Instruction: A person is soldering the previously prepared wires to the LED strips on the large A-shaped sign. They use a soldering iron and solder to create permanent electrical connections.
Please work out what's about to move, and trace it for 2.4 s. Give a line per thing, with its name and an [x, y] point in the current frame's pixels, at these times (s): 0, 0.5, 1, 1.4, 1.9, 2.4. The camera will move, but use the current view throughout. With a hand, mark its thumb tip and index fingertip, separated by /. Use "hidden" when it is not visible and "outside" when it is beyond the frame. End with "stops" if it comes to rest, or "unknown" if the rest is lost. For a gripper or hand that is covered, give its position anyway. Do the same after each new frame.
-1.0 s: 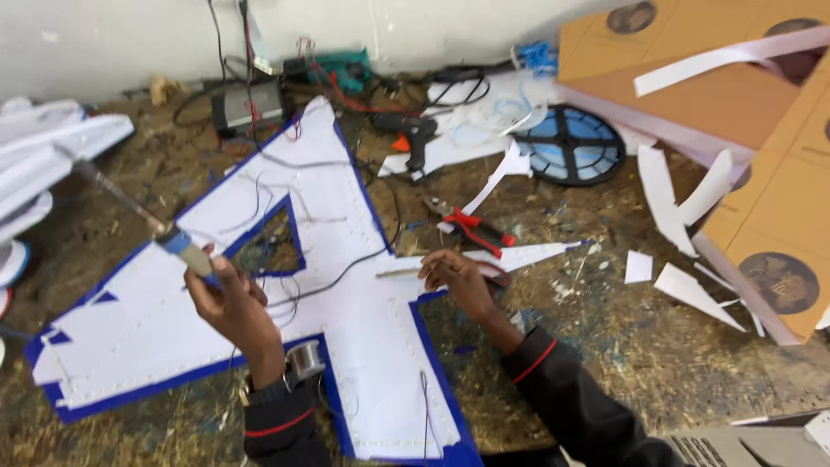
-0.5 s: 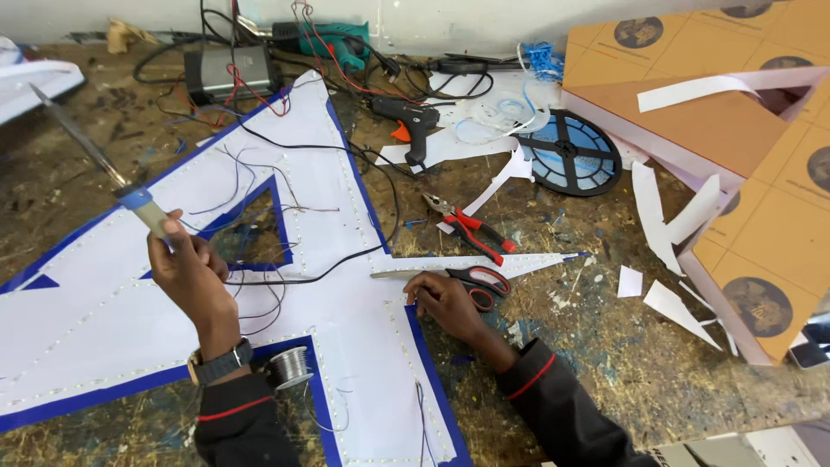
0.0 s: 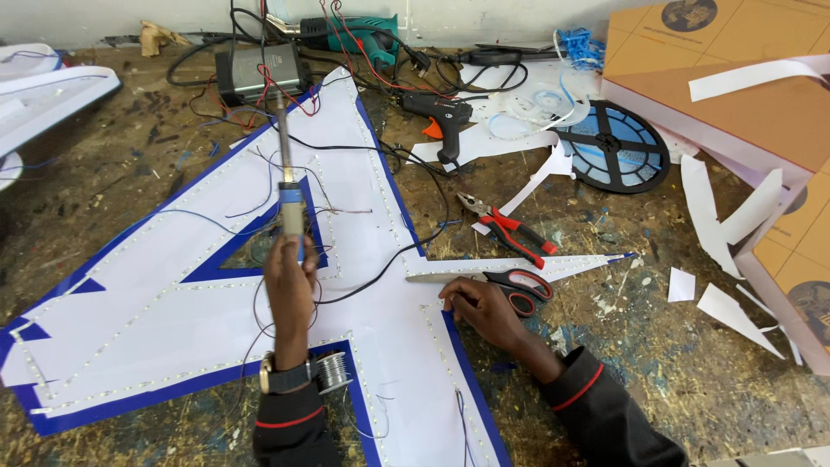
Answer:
soldering iron with blue and beige handle: [289, 191] [481, 246] [534, 234] [612, 224] [615, 238] [618, 230]
left hand: [309, 245]/[312, 249] [469, 306]/[465, 289] [460, 310]/[457, 305] [428, 291]/[434, 274] [429, 299]/[424, 269] [432, 298]/[425, 271]
right hand: [457, 300]/[441, 304] [470, 290]/[451, 279] [510, 258]/[482, 279] [579, 228]/[555, 242] [584, 236]/[569, 207] [570, 228]/[557, 230]

